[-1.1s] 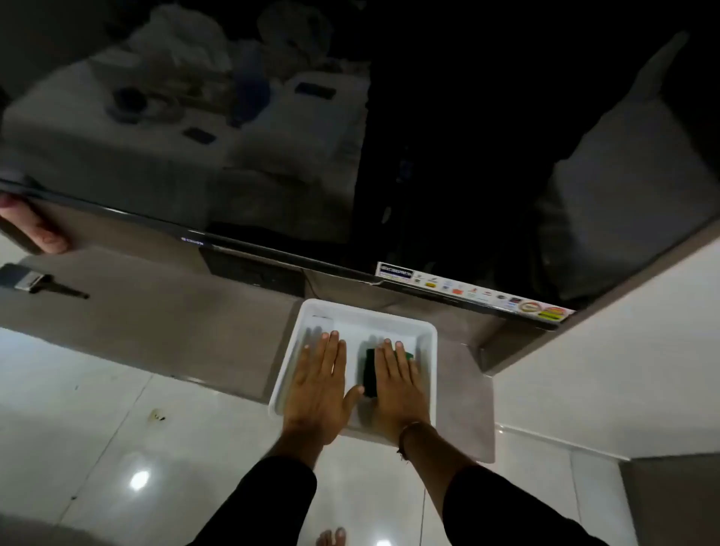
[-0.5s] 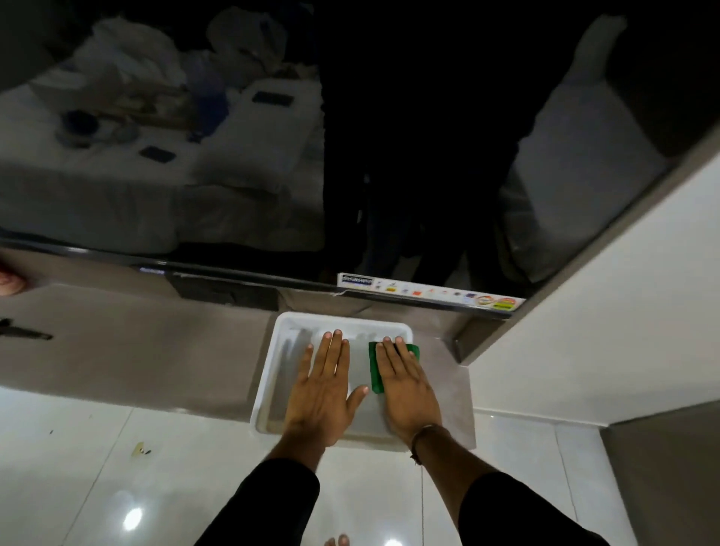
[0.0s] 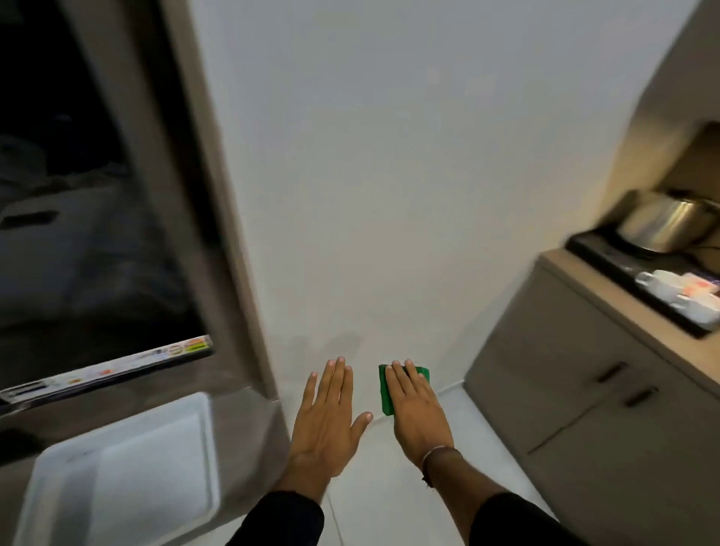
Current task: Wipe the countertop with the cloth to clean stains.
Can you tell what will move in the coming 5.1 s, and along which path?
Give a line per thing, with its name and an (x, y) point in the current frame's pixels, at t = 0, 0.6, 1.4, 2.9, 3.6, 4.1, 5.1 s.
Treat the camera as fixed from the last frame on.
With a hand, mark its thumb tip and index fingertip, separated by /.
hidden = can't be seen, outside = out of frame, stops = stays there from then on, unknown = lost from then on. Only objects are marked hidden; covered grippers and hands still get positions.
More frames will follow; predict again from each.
green cloth: (401, 386) outside outside outside outside outside outside
left hand: (384, 410)/(358, 363) (703, 416)/(682, 367) outside stops
right hand: (417, 403)/(406, 359) outside outside outside outside outside outside

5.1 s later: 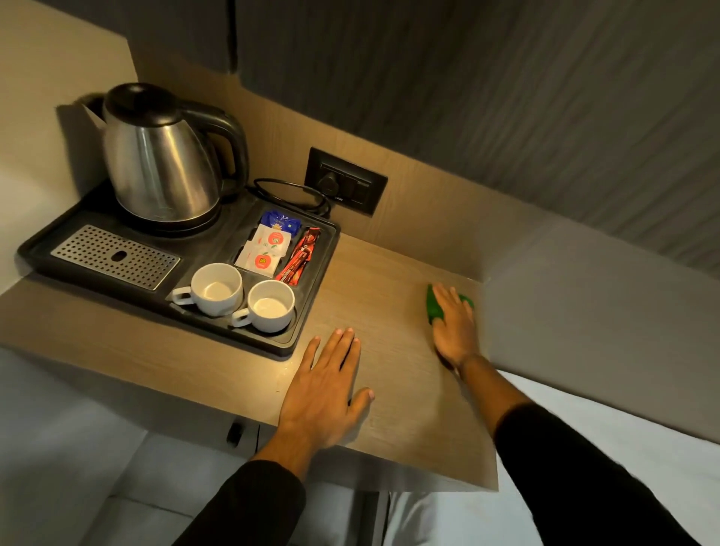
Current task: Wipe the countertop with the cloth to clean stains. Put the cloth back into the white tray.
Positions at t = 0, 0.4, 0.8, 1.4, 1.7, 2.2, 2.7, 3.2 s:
green cloth: (447, 304) (408, 379) (426, 332) (432, 333) (395, 366) outside hidden hidden
left hand: (372, 385)/(356, 335) (373, 386)/(357, 336) (372, 387)/(356, 336) (371, 387)/(354, 336) (348, 424)/(323, 366) outside unknown
right hand: (441, 319)/(439, 284) (415, 401)/(398, 358) (420, 356)/(417, 311) (427, 353)/(423, 312) (402, 400)/(388, 345) outside unknown

